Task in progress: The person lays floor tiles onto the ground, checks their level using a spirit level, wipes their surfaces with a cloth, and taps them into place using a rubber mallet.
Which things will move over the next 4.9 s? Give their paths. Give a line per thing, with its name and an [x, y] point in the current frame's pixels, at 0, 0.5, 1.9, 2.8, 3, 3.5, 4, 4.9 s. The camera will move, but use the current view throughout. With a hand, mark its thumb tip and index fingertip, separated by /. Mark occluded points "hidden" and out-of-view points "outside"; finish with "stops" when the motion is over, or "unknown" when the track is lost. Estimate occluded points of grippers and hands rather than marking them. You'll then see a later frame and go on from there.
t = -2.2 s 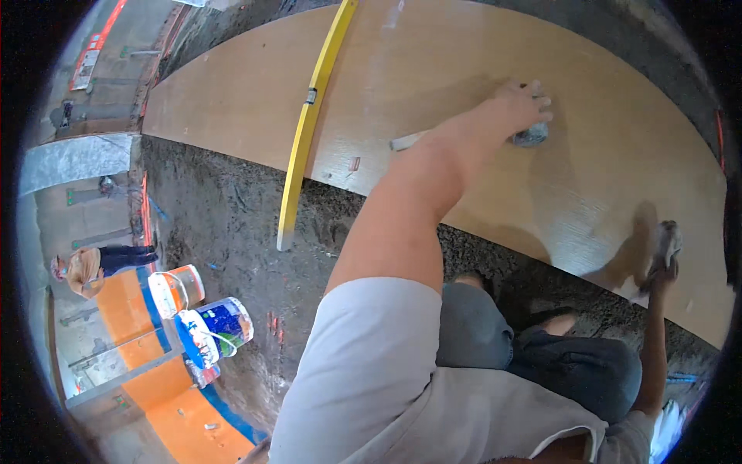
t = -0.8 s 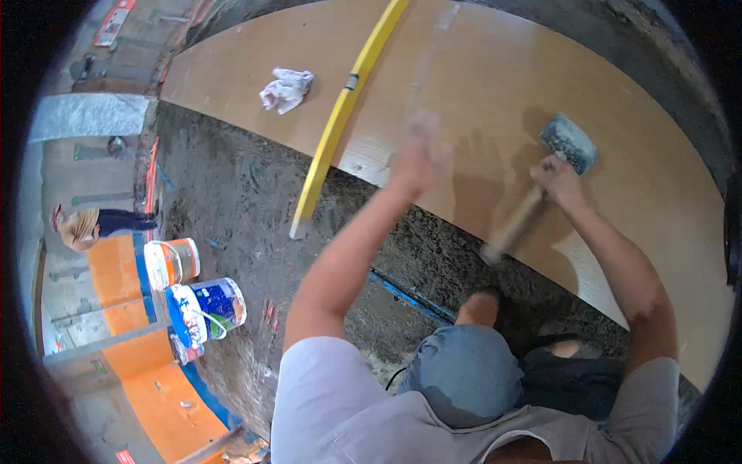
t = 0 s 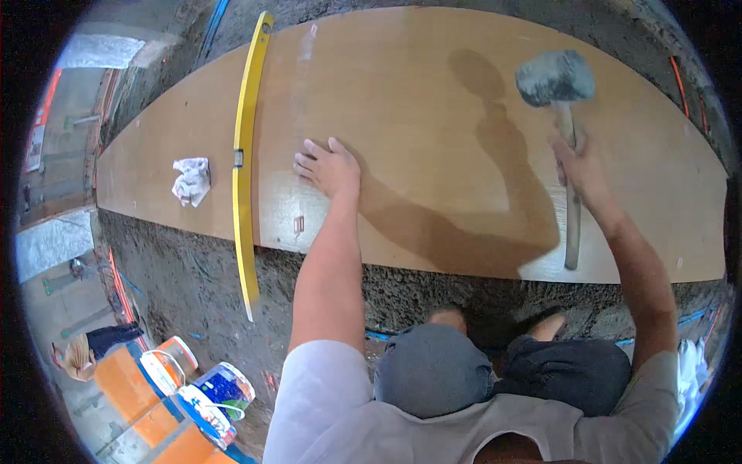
rubber mallet with wooden handle: [561, 107] [475, 51] [598, 216] [585, 214] [586, 224] [579, 187] [610, 197] [655, 232]
left hand: [332, 142]/[304, 144] [333, 145]/[307, 146] [504, 244]/[502, 211] [500, 252]/[496, 218] [390, 169]/[364, 154] [332, 160]/[305, 157] [320, 158]/[304, 156] [594, 214]/[610, 186]
right hand: [552, 139]/[553, 146] [475, 68]/[488, 82] [602, 220]/[590, 232] [591, 224]/[582, 234] [587, 230]/[579, 243] [579, 195]/[569, 213] [612, 198]/[595, 212] [661, 233]/[637, 241]

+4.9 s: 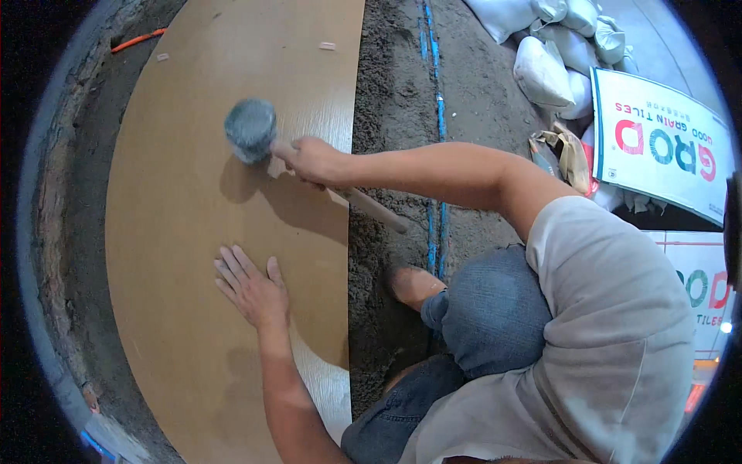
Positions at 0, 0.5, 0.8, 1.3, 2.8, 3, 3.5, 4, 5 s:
rubber mallet with wooden handle: [274, 146] [253, 123] [244, 123] [184, 97] [271, 253] [270, 282] [273, 343] [282, 368] [195, 427]
left hand: [270, 261]/[232, 248] [275, 261]/[236, 248] [215, 262]/[181, 258] [216, 262]/[181, 258] [304, 418]/[286, 431] [317, 428]/[310, 449] [280, 455]/outside [278, 459]/outside [283, 461]/outside
right hand: [271, 142]/[293, 172] [257, 129]/[276, 149] [241, 124]/[268, 144] [184, 103]/[203, 123] [283, 261]/[290, 249] [279, 288]/[296, 286] [279, 345]/[295, 334] [281, 374]/[297, 363] [188, 430]/[206, 419]

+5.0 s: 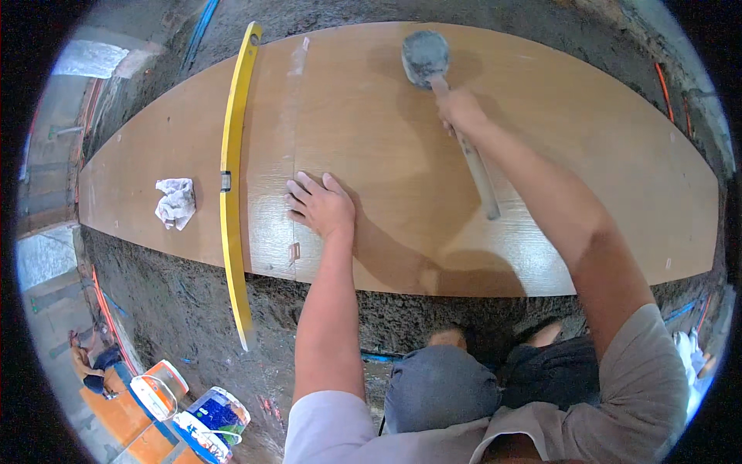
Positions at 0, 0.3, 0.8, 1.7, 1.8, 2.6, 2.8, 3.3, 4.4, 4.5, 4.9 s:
rubber mallet with wooden handle: [436, 81] [431, 81] [432, 84] [606, 194] [623, 204] [621, 245] [630, 226] [659, 160] [619, 250] [620, 246] [585, 226]
left hand: [327, 178]/[297, 175] [327, 178]/[298, 176] [327, 178]/[297, 176] [312, 176]/[295, 172] [306, 176]/[295, 170] [483, 235]/[490, 201] [534, 191]/[543, 160] [567, 157]/[567, 125] [473, 224]/[469, 186] [426, 230]/[405, 199] [338, 190]/[298, 192]
right hand: [438, 70]/[445, 103] [425, 85]/[438, 111] [431, 83]/[440, 116] [614, 192]/[593, 203] [622, 209]/[600, 221] [630, 246]/[608, 253] [633, 227]/[613, 240] [662, 161]/[647, 166] [617, 260]/[614, 252] [618, 254]/[610, 248] [583, 235]/[572, 233]

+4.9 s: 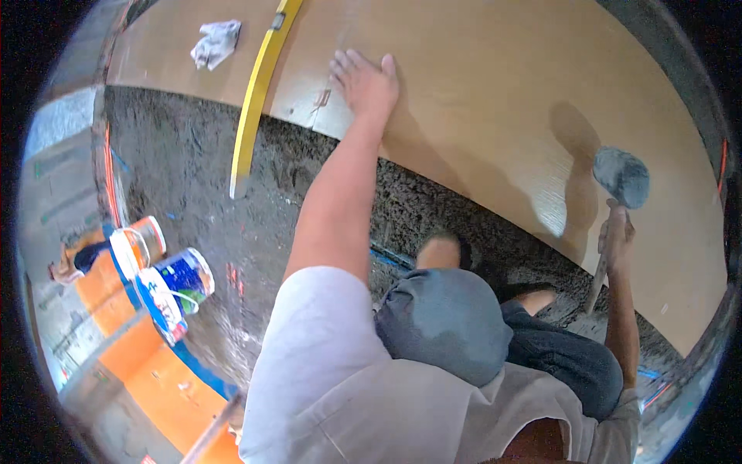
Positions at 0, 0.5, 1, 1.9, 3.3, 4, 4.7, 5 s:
rubber mallet with wooden handle: [619, 203] [576, 157] [546, 63] [546, 6] [605, 215] [564, 179] [554, 142] [596, 171]
left hand: [388, 61]/[347, 53] [383, 52]/[348, 43] [403, 13]/[368, 4] [403, 17]/[368, 6] [501, 141]/[485, 102] [387, 53]/[355, 42] [386, 54]/[356, 43] [379, 58]/[358, 44]
right hand: [616, 209]/[604, 205] [579, 165]/[571, 171] [554, 74]/[549, 99] [547, 16]/[540, 33] [608, 217]/[594, 229] [566, 181]/[560, 196] [556, 152]/[553, 171] [597, 181]/[587, 192]

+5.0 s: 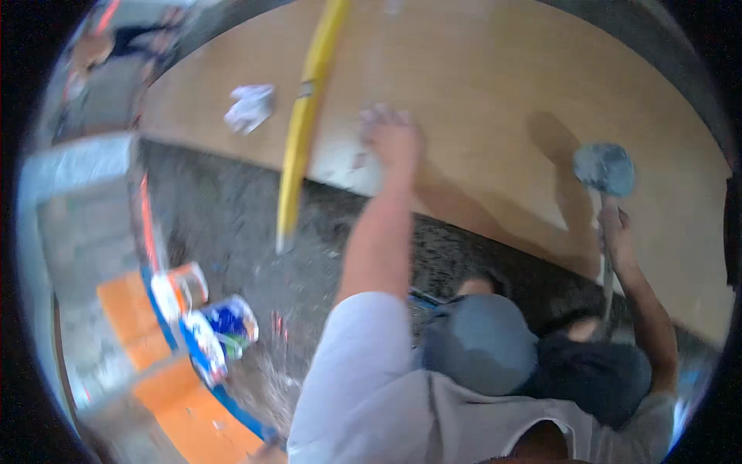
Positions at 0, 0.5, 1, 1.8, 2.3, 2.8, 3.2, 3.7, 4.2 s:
rubber mallet with wooden handle: [607, 193] [636, 210] [670, 257] [694, 277] [715, 218] [715, 225] [705, 263] [687, 272] [664, 284]
left hand: [402, 119]/[382, 107] [537, 173]/[545, 146] [550, 187]/[559, 157] [676, 215]/[685, 198] [669, 189]/[676, 164] [669, 187]/[678, 165] [671, 186]/[680, 163] [671, 184]/[677, 159] [513, 219]/[505, 181]
right hand: [609, 202]/[603, 214] [642, 219]/[616, 230] [672, 257]/[655, 263] [700, 278]/[684, 278] [716, 223]/[699, 221] [716, 228]/[700, 228] [707, 266]/[690, 266] [690, 276]/[673, 274] [659, 283]/[645, 289]

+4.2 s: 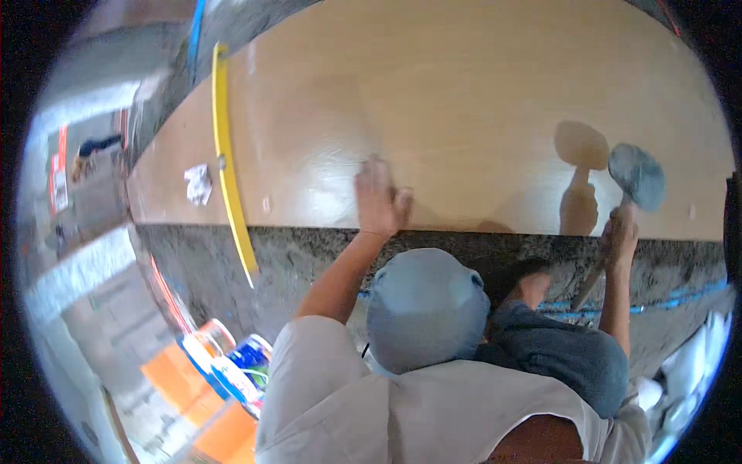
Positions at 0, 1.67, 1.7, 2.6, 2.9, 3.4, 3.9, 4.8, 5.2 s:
rubber mallet with wooden handle: [630, 202] [338, 41] [339, 45] [379, 122] [400, 172] [417, 168] [450, 166] [606, 181] [615, 172]
left hand: [409, 197]/[386, 167] [290, 120]/[268, 127] [291, 120]/[268, 127] [282, 118]/[264, 123] stops
right hand: [623, 203]/[607, 215] [337, 50]/[351, 68] [336, 48]/[349, 66] [372, 128]/[391, 144] [388, 173]/[405, 183] [406, 168]/[425, 187] [443, 170]/[460, 188] [610, 182]/[588, 196] [623, 171]/[601, 176]

